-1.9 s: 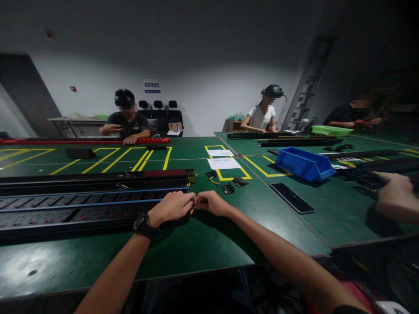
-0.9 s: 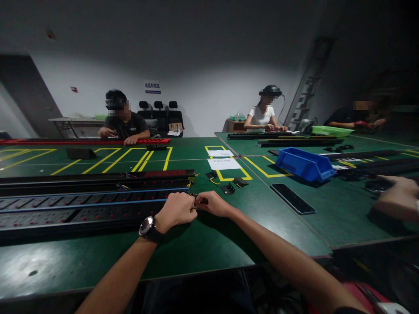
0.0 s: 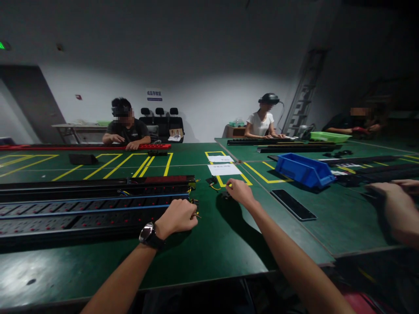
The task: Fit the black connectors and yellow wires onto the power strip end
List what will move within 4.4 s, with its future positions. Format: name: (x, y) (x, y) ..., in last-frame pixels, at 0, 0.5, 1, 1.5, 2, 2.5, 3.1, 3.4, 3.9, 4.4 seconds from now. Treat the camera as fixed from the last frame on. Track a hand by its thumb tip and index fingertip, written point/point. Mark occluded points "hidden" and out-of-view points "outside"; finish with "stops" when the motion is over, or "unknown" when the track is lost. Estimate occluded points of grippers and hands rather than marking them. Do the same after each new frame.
black connector with yellow wire: (226, 196) (227, 196) (210, 206) (204, 216) (200, 222) (197, 215) stops
right hand: (227, 187)/(226, 186) (233, 196)/(225, 192) (215, 212)/(204, 203) (206, 219)/(206, 214) (202, 217)/(203, 215) stops

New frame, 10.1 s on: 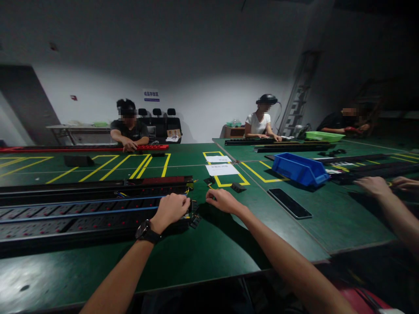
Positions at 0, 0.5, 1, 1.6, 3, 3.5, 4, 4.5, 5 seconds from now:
black connector with yellow wire: (209, 198) (198, 204) (197, 206) stops
left hand: (188, 198)/(183, 207) (195, 205)/(197, 200) (195, 203)/(194, 203) (188, 201)/(189, 200) (188, 202)/(189, 201) (188, 202)/(189, 201) (188, 202)/(189, 201) (189, 201)/(189, 201) (182, 191)/(180, 193)
right hand: (208, 201)/(207, 200) (195, 204)/(202, 201) (197, 199)/(200, 201) (200, 196)/(202, 200) (197, 200)/(201, 203) stops

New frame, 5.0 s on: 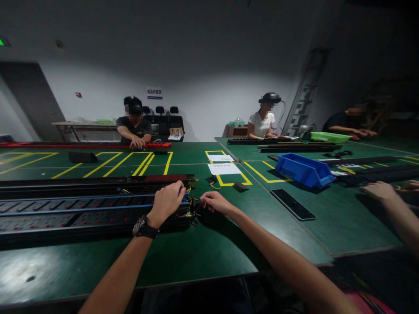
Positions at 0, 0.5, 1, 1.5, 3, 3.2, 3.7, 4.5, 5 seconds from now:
black connector with yellow wire: (240, 187) (240, 187) (240, 187) (240, 187) (240, 187) (240, 187) (240, 187) (240, 187) (228, 182)
left hand: (184, 189)/(182, 191) (182, 190)/(181, 191) (180, 190)/(179, 192) (179, 191)/(179, 191) (187, 187)/(189, 185) stops
right hand: (201, 200)/(201, 203) (200, 200)/(201, 203) (200, 200)/(201, 203) (200, 198)/(198, 197) (197, 193)/(188, 187) (197, 193)/(188, 187) (197, 194)/(188, 186) (221, 178)/(219, 175) unknown

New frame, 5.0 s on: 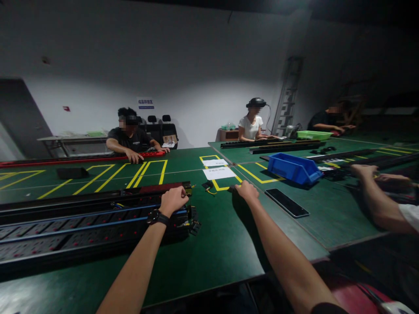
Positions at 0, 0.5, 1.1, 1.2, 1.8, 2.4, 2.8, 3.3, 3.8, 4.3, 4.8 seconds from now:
black connector with yellow wire: (224, 187) (212, 182) (191, 199) stops

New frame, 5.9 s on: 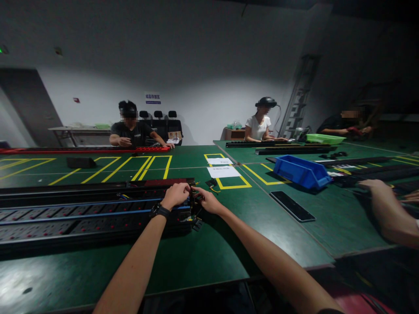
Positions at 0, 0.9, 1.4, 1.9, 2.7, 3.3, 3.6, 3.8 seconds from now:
right hand: (203, 202)/(191, 188) (203, 202)/(191, 188) (203, 204)/(190, 187) (203, 203)/(191, 188) (210, 191)/(210, 188) (208, 191)/(206, 192) (211, 187)/(209, 188) (210, 190)/(208, 190)

